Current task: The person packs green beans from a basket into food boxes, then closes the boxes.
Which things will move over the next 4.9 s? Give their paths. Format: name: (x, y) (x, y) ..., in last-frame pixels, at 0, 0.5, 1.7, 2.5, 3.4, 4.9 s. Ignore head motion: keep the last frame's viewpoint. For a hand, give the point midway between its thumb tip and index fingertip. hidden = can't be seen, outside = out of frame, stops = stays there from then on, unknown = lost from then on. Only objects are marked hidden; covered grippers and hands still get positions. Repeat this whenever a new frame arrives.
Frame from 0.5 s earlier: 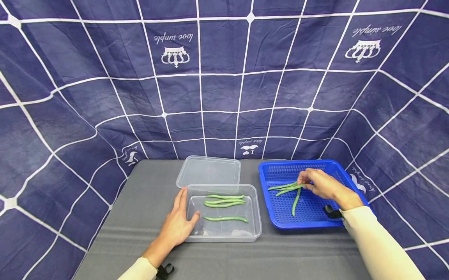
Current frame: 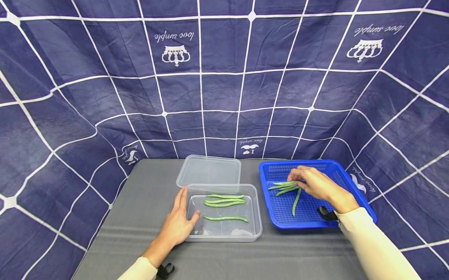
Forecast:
green bean: (288, 184) (277, 182) (240, 190) (224, 199) (223, 201) (228, 210)
right hand: (291, 185) (280, 185) (244, 193) (226, 200) (222, 202) (265, 184)

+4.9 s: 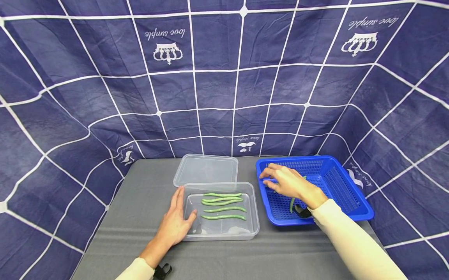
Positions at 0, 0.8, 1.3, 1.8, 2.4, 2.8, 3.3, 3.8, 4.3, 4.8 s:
green bean: (280, 183) (280, 183) (280, 183) (280, 184) (281, 188) (282, 187) (284, 182) (280, 180) (269, 181) (260, 184)
right hand: (261, 182) (282, 183) (282, 188) (281, 189) (283, 190) (285, 188) (286, 183) (283, 181) (274, 182) (264, 186)

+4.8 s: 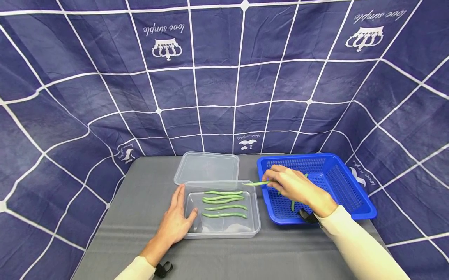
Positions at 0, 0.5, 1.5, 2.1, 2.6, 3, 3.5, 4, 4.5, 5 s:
green bean: (261, 184) (250, 188) (232, 201) (227, 210) (223, 215) (221, 217) (222, 221) stops
right hand: (266, 185) (255, 191) (235, 205) (228, 213) (225, 219) (223, 220) (223, 221) (238, 207) (268, 184) (286, 183)

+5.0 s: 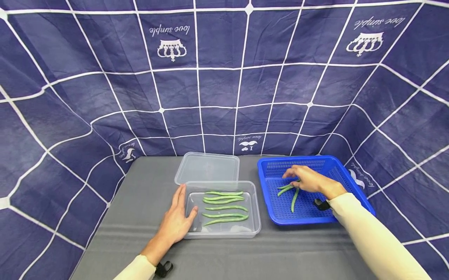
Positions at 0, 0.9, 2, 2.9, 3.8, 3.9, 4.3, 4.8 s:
green bean: (288, 186) (293, 187) (288, 180) (273, 184) (249, 196) (245, 198) (237, 203) (229, 208)
right hand: (286, 184) (295, 190) (287, 184) (273, 188) (251, 200) (248, 202) (238, 208) (231, 213)

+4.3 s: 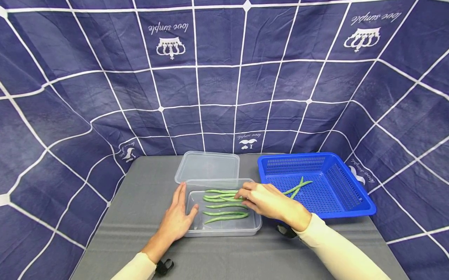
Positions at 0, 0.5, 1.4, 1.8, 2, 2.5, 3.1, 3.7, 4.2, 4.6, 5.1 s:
green bean: (237, 200) (229, 205) (233, 226) stops
right hand: (238, 204) (231, 209) (227, 211) (232, 209) (237, 206) (252, 197) (271, 187) (283, 187) (292, 193) (295, 192) (299, 190)

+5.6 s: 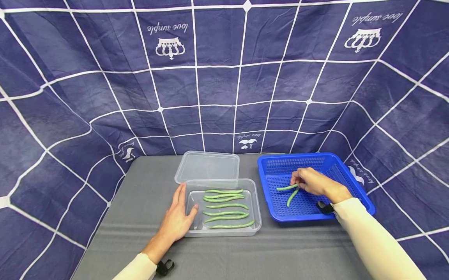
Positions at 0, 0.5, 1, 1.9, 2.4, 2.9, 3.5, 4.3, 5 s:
green bean: (293, 187) (292, 185) (289, 185) (273, 191) (261, 194) (250, 201) (239, 208) (227, 213) (227, 221)
right hand: (296, 189) (294, 187) (289, 187) (275, 194) (265, 197) (255, 203) (243, 209) (232, 215) (230, 215)

